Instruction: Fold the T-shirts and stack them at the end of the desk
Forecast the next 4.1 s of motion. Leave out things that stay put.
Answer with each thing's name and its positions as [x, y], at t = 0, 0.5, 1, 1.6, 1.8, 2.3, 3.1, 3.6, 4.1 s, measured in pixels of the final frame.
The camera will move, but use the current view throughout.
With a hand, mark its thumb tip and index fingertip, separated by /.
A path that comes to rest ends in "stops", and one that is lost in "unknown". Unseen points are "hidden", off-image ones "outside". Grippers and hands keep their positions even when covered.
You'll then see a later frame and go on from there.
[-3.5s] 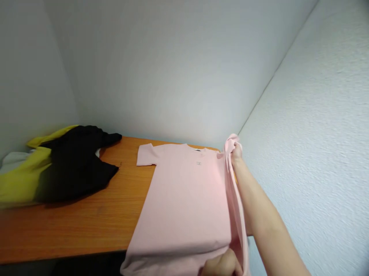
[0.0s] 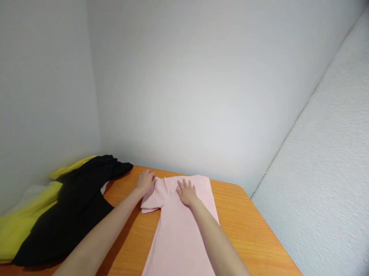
pink T-shirt: [182, 222] [181, 230] [181, 232] [182, 235] [182, 235] [182, 235] [182, 235] outside outside
right hand: [178, 189]/[179, 181] [166, 201]/[177, 188] [150, 226]/[169, 206] [184, 196]/[185, 187] [184, 198]/[187, 189] [184, 198]/[187, 188] outside unknown

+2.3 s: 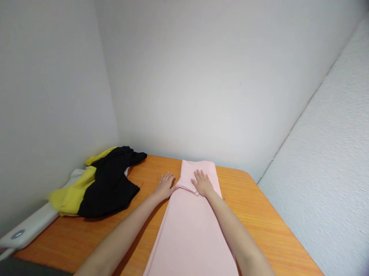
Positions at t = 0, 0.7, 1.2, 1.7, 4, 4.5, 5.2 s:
pink T-shirt: [191, 215] [191, 215] outside [206, 273] [215, 206] stops
black T-shirt with white logo: [108, 184] [108, 184] [108, 184] [108, 184] [114, 183] [129, 206] [166, 265]
left hand: [179, 187]/[177, 179] outside outside [148, 218]/[174, 204] [132, 203]/[133, 195] unknown
right hand: [192, 179]/[195, 172] outside outside [277, 255]/[246, 237] unknown

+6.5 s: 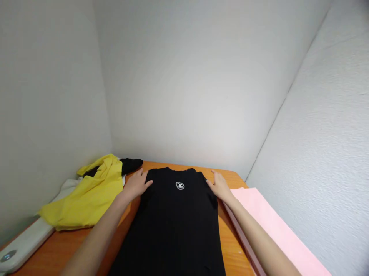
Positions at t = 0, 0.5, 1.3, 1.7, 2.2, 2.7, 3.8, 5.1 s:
black T-shirt with white logo: [175, 222] [175, 210] [179, 210] [188, 218] [169, 223] [169, 222] [170, 210] [170, 222]
left hand: [151, 179]/[147, 169] [160, 195]/[157, 184] [229, 236]/[223, 242] [235, 246]/[221, 250] [146, 247]/[142, 266] [135, 252]/[127, 266] [161, 167]/[158, 165] [164, 198]/[166, 193]
right hand: [209, 179]/[211, 170] [200, 205]/[202, 193] [218, 168]/[218, 169] [219, 165]/[219, 163] [163, 163]/[165, 163] [159, 165]/[160, 164] [160, 188]/[170, 177] outside/[165, 262]

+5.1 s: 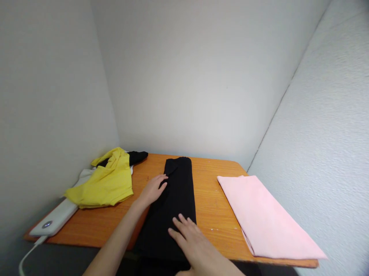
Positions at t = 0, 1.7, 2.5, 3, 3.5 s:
black T-shirt with white logo: [173, 203] [177, 206] [260, 214] [264, 219] [258, 203]
left hand: [166, 183]/[169, 179] [171, 192]/[169, 190] [250, 219]/[241, 200] [255, 220]/[243, 202] [264, 226]/[243, 205]
right hand: outside/[168, 232] [195, 209]/[197, 207] [284, 222]/[286, 217] [287, 219]/[285, 208] [267, 220]/[272, 210]

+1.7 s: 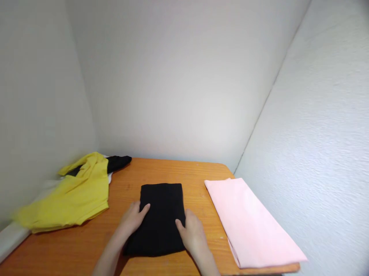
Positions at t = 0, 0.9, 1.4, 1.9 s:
black T-shirt with white logo: [160, 219] [247, 220] [251, 225] [245, 208]
left hand: [154, 202]/[153, 200] [237, 227]/[228, 206] [242, 228]/[230, 208] [251, 234]/[231, 211]
right hand: [181, 220]/[182, 217] [269, 227]/[272, 220] [272, 224]/[270, 212] [253, 227]/[258, 215]

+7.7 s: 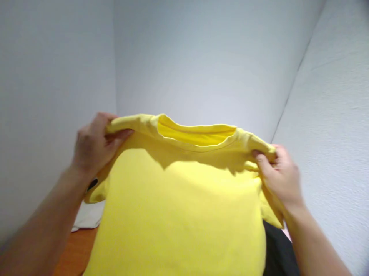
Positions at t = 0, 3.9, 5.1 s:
yellow T-shirt: [182, 207] [158, 247] outside
left hand: [130, 132]/[115, 120] outside outside
right hand: [256, 153]/[257, 150] [159, 192]/[163, 183] unknown

